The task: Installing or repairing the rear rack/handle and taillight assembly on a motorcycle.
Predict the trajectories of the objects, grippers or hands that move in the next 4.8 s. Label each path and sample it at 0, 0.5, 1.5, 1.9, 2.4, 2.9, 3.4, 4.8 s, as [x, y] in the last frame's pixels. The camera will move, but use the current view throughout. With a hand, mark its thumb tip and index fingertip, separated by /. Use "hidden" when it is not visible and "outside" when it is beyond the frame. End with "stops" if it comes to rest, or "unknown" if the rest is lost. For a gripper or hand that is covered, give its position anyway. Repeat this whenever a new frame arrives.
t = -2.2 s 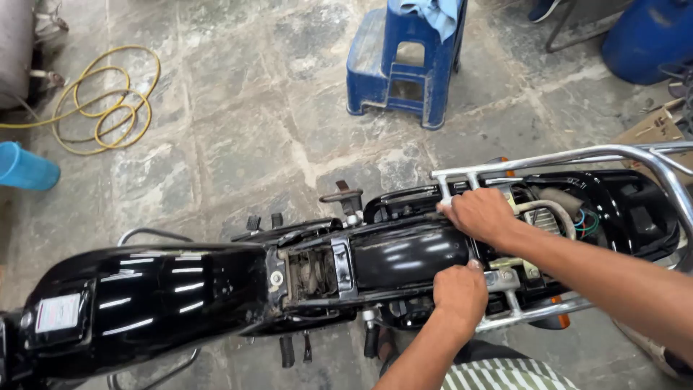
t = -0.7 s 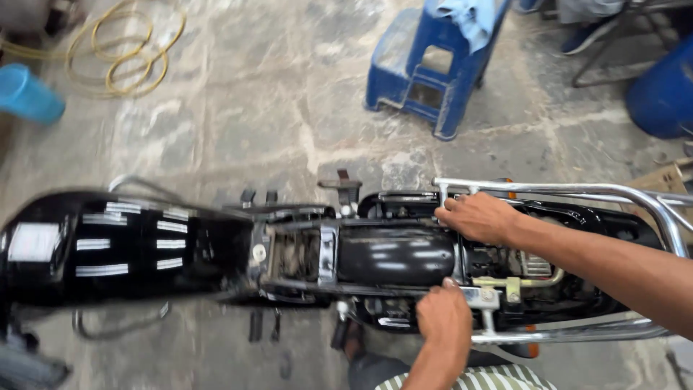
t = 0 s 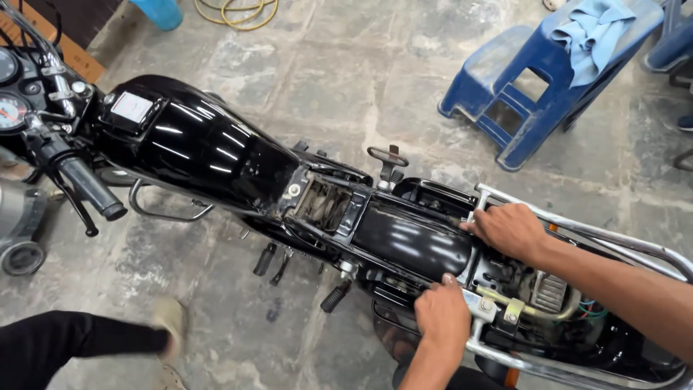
chrome rear luggage rack: [650, 330] [674, 324] [646, 306] [654, 320] [664, 339] [656, 334] [674, 338] [613, 294]
left hand: [451, 290]/[446, 287] [514, 303]/[501, 322] [449, 282]/[435, 285] [445, 283]/[433, 285] [488, 339]/[471, 346] [498, 322]/[472, 321] [510, 319]/[495, 314] [466, 307]/[457, 300]
right hand: [467, 225]/[487, 221] [460, 220]/[489, 217] [494, 328]/[510, 306] [486, 327]/[519, 312] [500, 320]/[499, 290] [505, 307]/[481, 329] [533, 306]/[491, 317] unknown

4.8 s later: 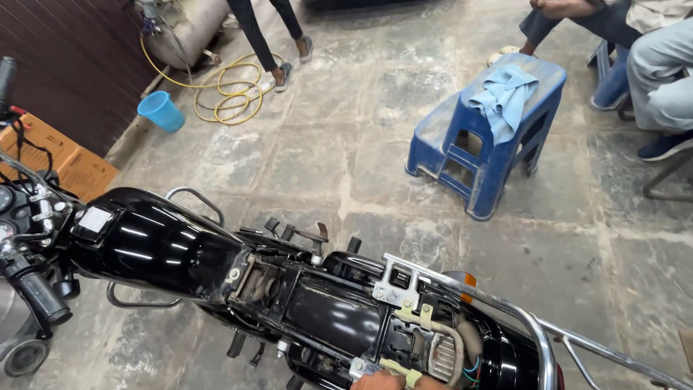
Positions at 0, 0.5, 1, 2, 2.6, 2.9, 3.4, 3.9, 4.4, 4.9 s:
chrome rear luggage rack: [541, 358] [550, 375] outside outside outside outside outside outside outside outside
silver hex bolt: hidden hidden [411, 379] hidden [429, 371] [426, 370] hidden hidden hidden hidden

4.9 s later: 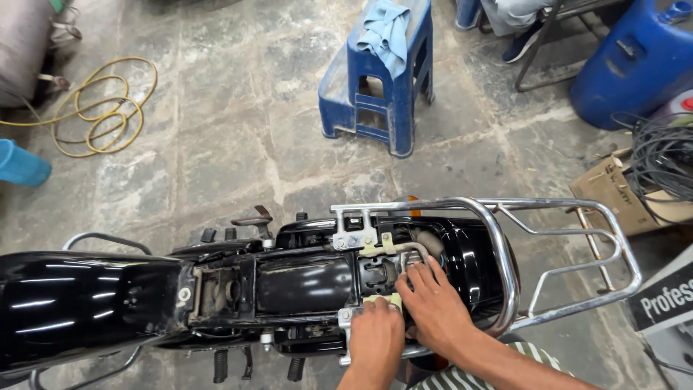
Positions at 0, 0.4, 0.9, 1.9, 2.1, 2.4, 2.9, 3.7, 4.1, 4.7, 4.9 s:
chrome rear luggage rack: [502, 269] [503, 268] [505, 266] [491, 269] [491, 271] [494, 269] [510, 255] [504, 264] [489, 259] [482, 266] [480, 268]
left hand: [395, 322]/[389, 319] [393, 319]/[391, 311] [393, 318]/[388, 309] [325, 339]/[325, 341] [324, 339]/[325, 343] [329, 335]/[330, 339] [388, 224]/[388, 226] [320, 227]/[320, 234] [345, 291]/[339, 290] [287, 254]/[286, 257] [336, 242]/[326, 240]
right hand: [412, 333]/[399, 278] [413, 332]/[399, 278] [413, 335]/[399, 280] [393, 318]/[390, 309] [376, 317]/[396, 310] [381, 313]/[399, 304] [398, 311]/[407, 304] [381, 236]/[386, 225] [379, 226]/[394, 232] [368, 225]/[387, 238] [365, 231]/[380, 230]

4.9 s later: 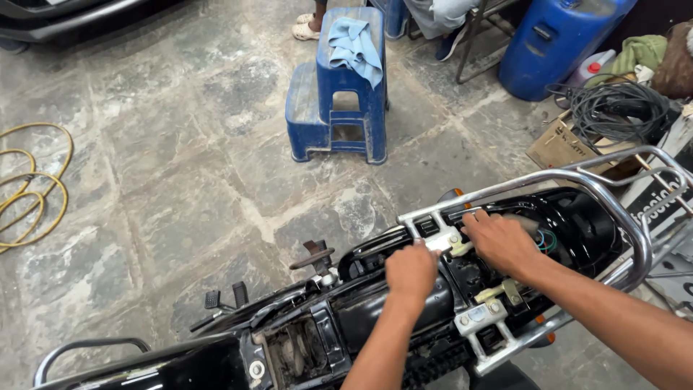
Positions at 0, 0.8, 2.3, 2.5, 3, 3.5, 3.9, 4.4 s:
chrome rear luggage rack: [613, 222] [602, 235] [584, 229] [584, 233] [591, 238] [586, 235] [588, 230] [606, 226]
left hand: [436, 252]/[419, 254] [422, 245]/[416, 239] [458, 238]/[446, 233] [448, 248]/[433, 244] [433, 257]/[419, 258] [424, 268]/[412, 270] [429, 273]/[417, 275] [426, 283]/[413, 286]
right hand: [464, 230]/[475, 225] [460, 239]/[470, 235] [491, 298]/[505, 298] [491, 301]/[509, 301] [493, 304]/[513, 306] [493, 301]/[511, 297] [487, 292]/[508, 301] [489, 307]/[493, 298]

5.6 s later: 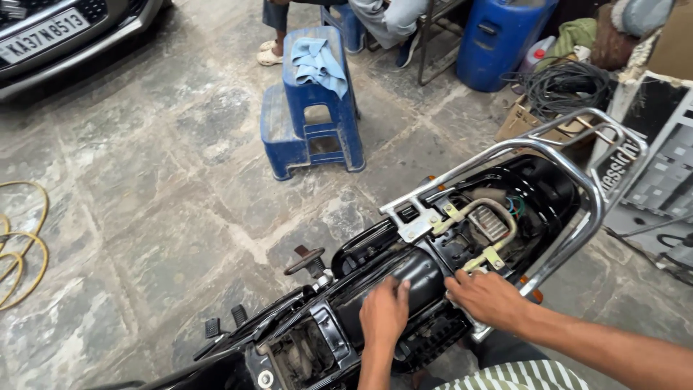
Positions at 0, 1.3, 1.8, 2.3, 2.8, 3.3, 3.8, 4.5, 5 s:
chrome rear luggage rack: [565, 184] [536, 164] [547, 166] [589, 159] [548, 167] [516, 203] [553, 168] stops
left hand: [406, 281]/[398, 290] [479, 297]/[471, 290] [484, 298]/[477, 290] [491, 303]/[482, 299] [487, 302]/[478, 295] [487, 297]/[470, 299] [462, 283]/[453, 299] [459, 291]/[457, 298] [448, 283]/[443, 287]
right hand: [451, 296]/[457, 285] [405, 219]/[421, 220] [420, 221]/[422, 213] [427, 228]/[423, 217] [412, 220]/[422, 213] [415, 240]/[415, 227] [418, 239]/[407, 239] [420, 245]/[411, 233] [417, 242]/[412, 230]

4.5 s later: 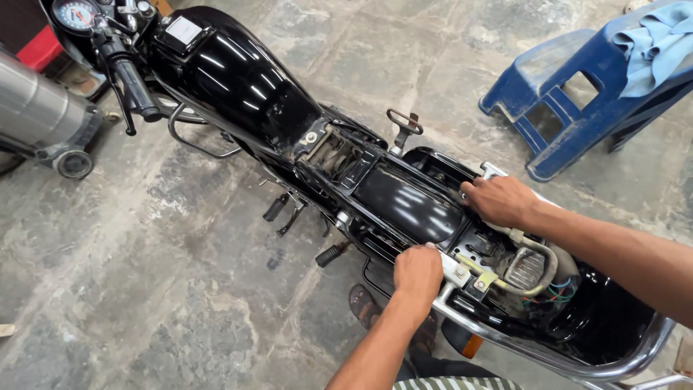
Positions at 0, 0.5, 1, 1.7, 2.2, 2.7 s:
chrome rear luggage rack: [633, 320] [638, 322] [648, 321] [642, 322] [641, 320] [638, 318]
left hand: [436, 254]/[428, 256] [439, 244]/[434, 244] [479, 270]/[464, 281] [470, 270]/[461, 271] [473, 271]/[460, 275] [497, 282]/[479, 284]
right hand: [466, 202]/[475, 193] [468, 198]/[479, 193] [515, 235]/[515, 213] [505, 219]/[513, 209] [498, 215]/[516, 213] [508, 208]/[524, 209]

